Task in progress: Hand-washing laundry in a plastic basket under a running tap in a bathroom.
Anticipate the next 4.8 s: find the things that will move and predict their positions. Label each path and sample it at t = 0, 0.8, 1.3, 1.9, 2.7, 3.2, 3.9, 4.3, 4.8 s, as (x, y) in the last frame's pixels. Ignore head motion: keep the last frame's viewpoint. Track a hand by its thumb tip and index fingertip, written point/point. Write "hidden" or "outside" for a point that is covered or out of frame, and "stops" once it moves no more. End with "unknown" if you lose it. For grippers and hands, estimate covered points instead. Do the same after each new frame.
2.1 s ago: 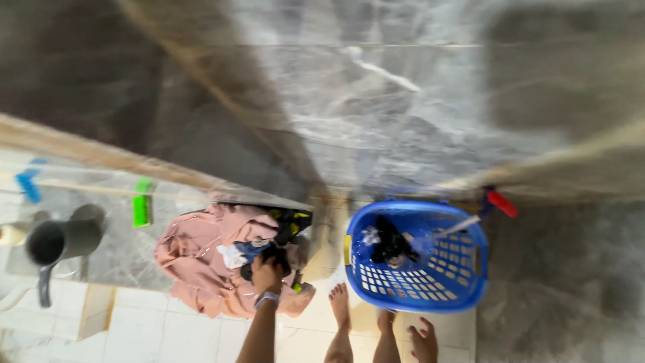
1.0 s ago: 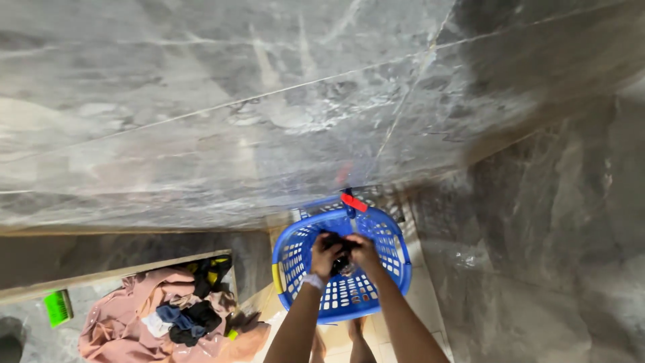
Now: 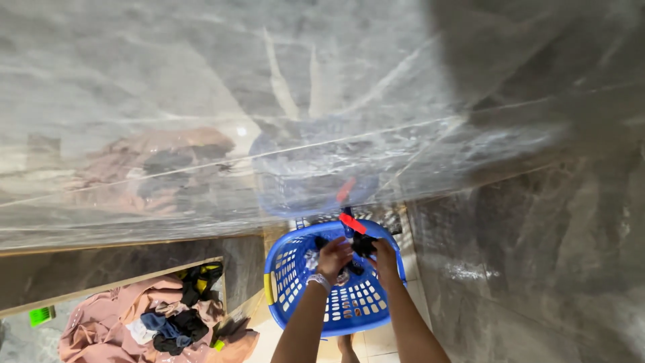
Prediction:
black sock: (364, 245) (353, 245) (353, 252) (357, 247) (362, 241) (367, 246) (380, 248) (381, 249) (431, 272)
left hand: (346, 247)/(345, 236) (321, 288)/(319, 278) unknown
right hand: (374, 242)/(372, 241) (358, 232)/(355, 236) (351, 236)/(346, 232) (399, 223)/(399, 231) (365, 223)/(361, 232) (367, 233)/(366, 230) (382, 224)/(379, 230) (373, 239)/(378, 234) (420, 263)/(419, 271)

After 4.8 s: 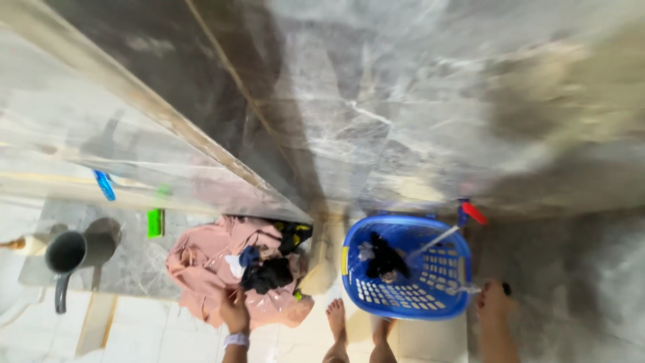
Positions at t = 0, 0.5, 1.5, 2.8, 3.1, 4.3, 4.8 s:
black sock: (505, 289) (567, 331) (419, 296) hidden hidden hidden hidden
blue sock: (247, 262) (230, 286) (383, 304) (450, 255) (438, 250) (446, 256) (444, 255)
left hand: (241, 285)/(238, 285) (213, 288)/(213, 288) (367, 316)/(367, 310) unknown
right hand: (492, 278)/(491, 286) (551, 311)/(552, 328) (419, 316)/(415, 269) (452, 246)/(454, 249) (456, 255)/(460, 250) (456, 234)/(451, 245) (450, 235)/(451, 235)

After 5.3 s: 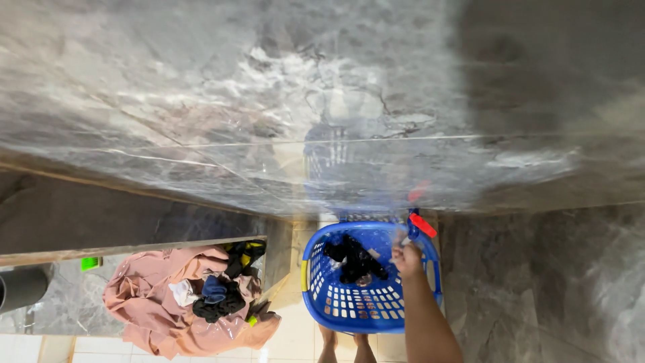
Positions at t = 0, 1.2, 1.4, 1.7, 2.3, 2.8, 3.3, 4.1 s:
blue sock: (403, 245) (401, 234) (411, 240) (410, 243) (393, 254) (379, 263) hidden hidden
blue sock: (214, 289) (214, 289) (214, 289) (214, 289) (214, 289) (222, 281) (315, 284) (396, 231)
right hand: (401, 237)/(400, 231) (401, 225)/(401, 217) (409, 230)/(407, 227) (413, 227)/(406, 233) (423, 253)/(423, 267) (386, 274)/(388, 270) (338, 272)/(332, 266) (400, 229)/(401, 226)

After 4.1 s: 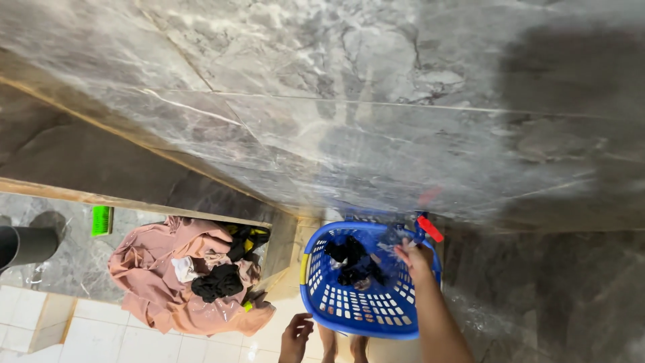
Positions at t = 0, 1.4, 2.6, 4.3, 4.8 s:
blue sock: (400, 242) (401, 257) (406, 254) (410, 250) (410, 257)
left hand: (310, 323)/(311, 314) (298, 345)/(299, 343) (289, 355)/(290, 354) unknown
right hand: (403, 240)/(404, 238) (404, 250)/(404, 251) (407, 245)/(409, 241) (416, 236)/(412, 239) (413, 242)/(411, 244)

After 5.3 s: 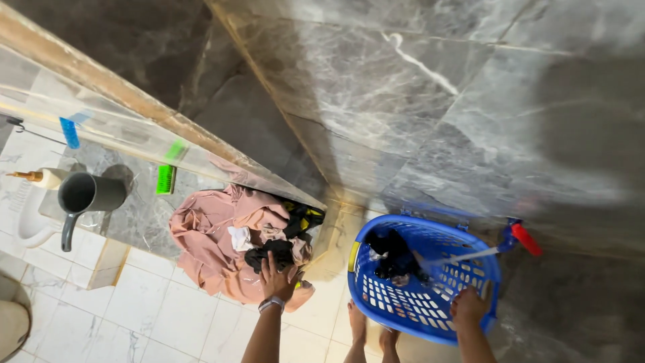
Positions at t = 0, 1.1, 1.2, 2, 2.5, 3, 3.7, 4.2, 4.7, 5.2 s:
black sock: (259, 258) (342, 310) (359, 312) (444, 339) (463, 278) (473, 272) (486, 269) (496, 265) (485, 268) (481, 273)
left hand: (298, 273)/(292, 264) (299, 317)/(314, 298) (326, 316)/(324, 285) (375, 288)/(370, 287) (426, 311)/(431, 283) (423, 300)/(420, 270) (383, 309)/(388, 291) (346, 351)/(350, 330) outside/(327, 349) outside/(323, 358)
right hand: (471, 282)/(465, 290) (329, 307)/(336, 280) (340, 299)/(353, 279) (489, 307)/(485, 296) (462, 266)/(451, 262) (473, 249)/(467, 255) (487, 244)/(477, 258) (472, 245)/(472, 247) (488, 246)/(468, 246) (473, 256)/(472, 257)

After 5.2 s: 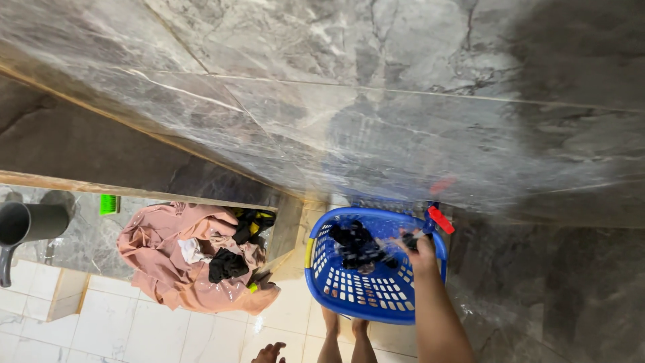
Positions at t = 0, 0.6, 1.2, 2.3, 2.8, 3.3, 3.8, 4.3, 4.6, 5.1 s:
white sock: (192, 250) (192, 250) (192, 250) (192, 250) (198, 251) (322, 279) (405, 236) (402, 234) (412, 237) (419, 237)
left hand: (287, 357)/(289, 340) (334, 285)/(328, 283) (335, 286)/(326, 283) (240, 268)/(225, 259) (224, 262)/(220, 257) (315, 292)/(314, 275) (347, 310)/(344, 296) (334, 287)/(326, 284) (335, 286)/(326, 284) (336, 284)/(329, 279)

